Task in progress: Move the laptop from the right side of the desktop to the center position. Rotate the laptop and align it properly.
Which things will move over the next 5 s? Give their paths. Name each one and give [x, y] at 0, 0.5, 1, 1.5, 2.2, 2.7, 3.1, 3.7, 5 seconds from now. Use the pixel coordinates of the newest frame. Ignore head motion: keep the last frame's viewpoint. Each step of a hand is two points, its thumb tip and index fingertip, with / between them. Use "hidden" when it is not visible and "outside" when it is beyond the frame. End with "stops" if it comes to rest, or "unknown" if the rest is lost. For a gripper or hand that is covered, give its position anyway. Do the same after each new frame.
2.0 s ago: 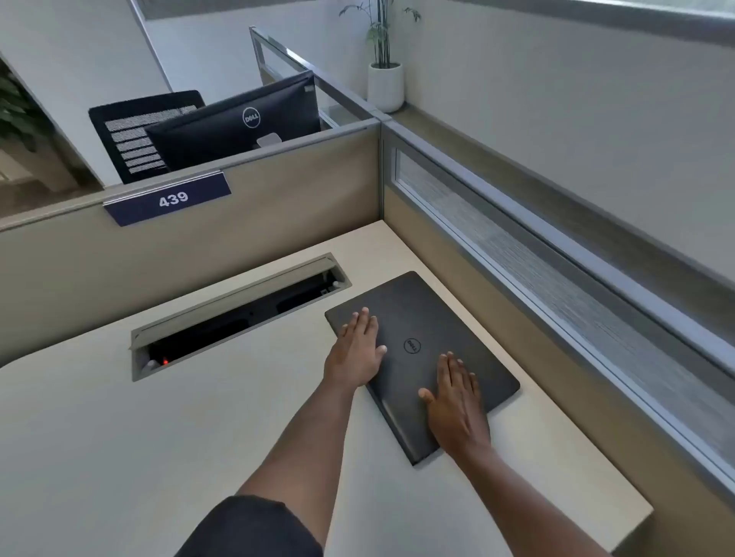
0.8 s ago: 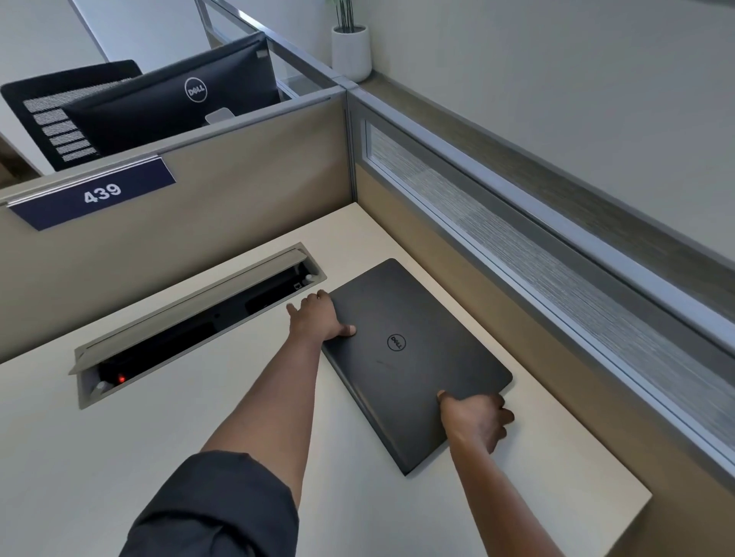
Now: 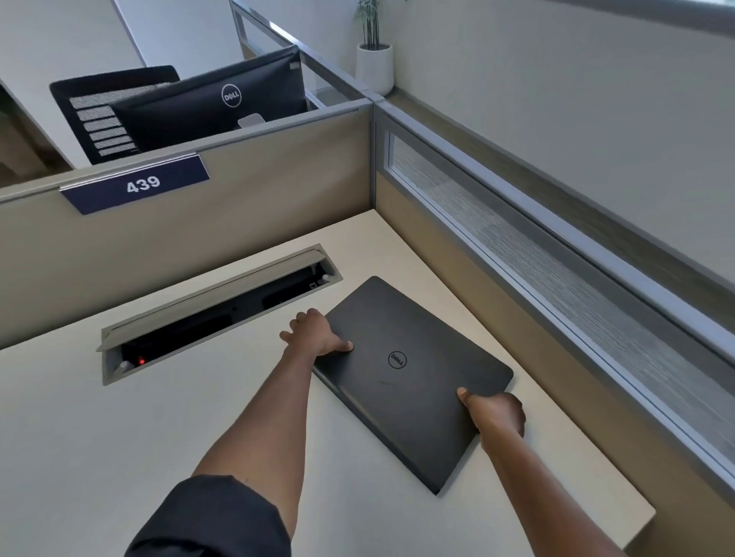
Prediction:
dark gray Dell laptop: [400, 363] [361, 391] [251, 427] [195, 458] [199, 454] [199, 455] [200, 455] [196, 459] [200, 454]
left hand: [353, 348]/[311, 320] [295, 389]/[271, 387] [171, 470]/[152, 479] [111, 524]/[78, 530] [118, 517]/[88, 531] [123, 514]/[88, 539] [123, 515]/[91, 540] [116, 545]/outside [201, 524]/[227, 541]
right hand: [454, 388]/[481, 409] [429, 389]/[448, 393] [324, 374]/[348, 372] [267, 388]/[291, 381] [269, 387]/[295, 382] [268, 390]/[295, 381] [273, 390]/[295, 380] [257, 400]/[260, 371] [192, 403]/[202, 374]

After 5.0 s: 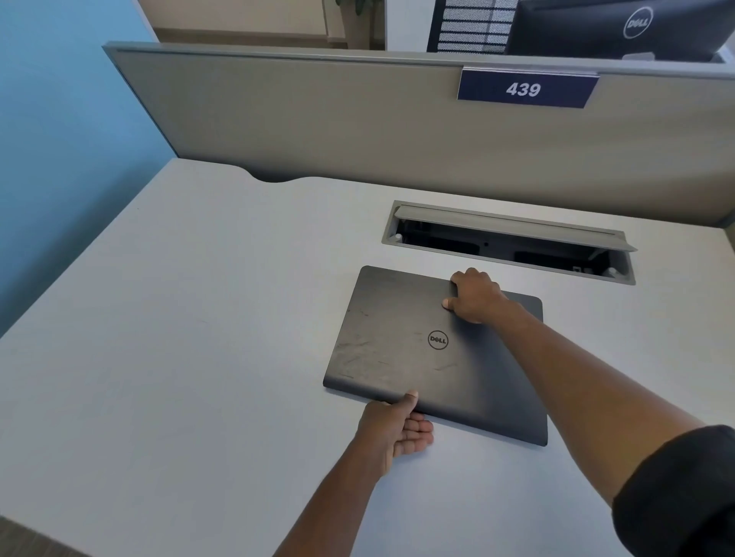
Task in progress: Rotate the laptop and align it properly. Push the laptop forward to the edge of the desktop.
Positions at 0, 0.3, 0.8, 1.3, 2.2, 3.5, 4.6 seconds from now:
dark gray Dell laptop: [439, 343] [439, 343] [443, 340] [451, 329] [444, 344] [451, 339] [453, 343]
left hand: [418, 393]/[426, 421] [418, 387]/[428, 418] [410, 378]/[408, 382] [396, 329]/[378, 334] [430, 279]/[431, 268] [448, 287]/[449, 286] [412, 333]/[414, 305]
right hand: [444, 300]/[458, 283] [444, 301]/[458, 284] [466, 301]/[485, 293] [503, 317]/[513, 330] [453, 409]/[442, 429] [442, 408]/[429, 419] [486, 431]/[476, 439]

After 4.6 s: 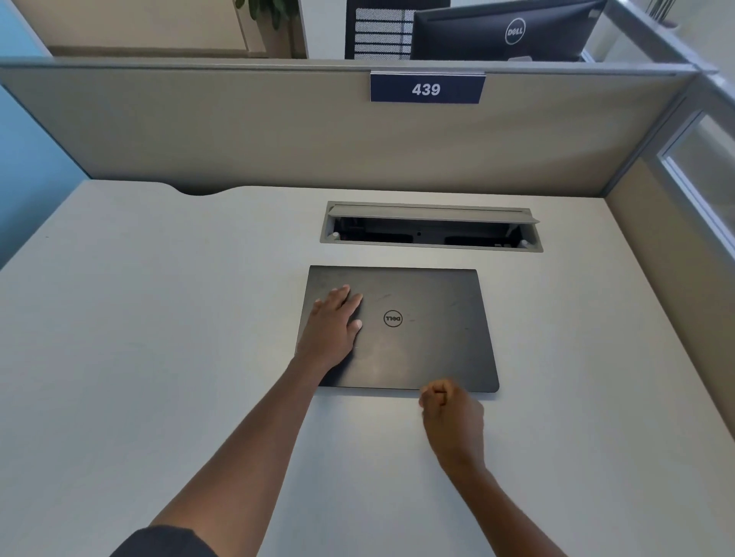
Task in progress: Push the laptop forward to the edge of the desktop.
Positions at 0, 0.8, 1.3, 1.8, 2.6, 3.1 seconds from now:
left hand: [357, 321]/[356, 295] [338, 337]/[326, 309] [336, 338]/[325, 309] [336, 339]/[325, 312] [385, 323]/[377, 294] [385, 323]/[377, 294]
right hand: [432, 397]/[424, 405] [476, 382]/[494, 361] [476, 384]/[492, 363] [476, 385]/[490, 364] [406, 327]/[419, 301] [407, 328]/[420, 301]

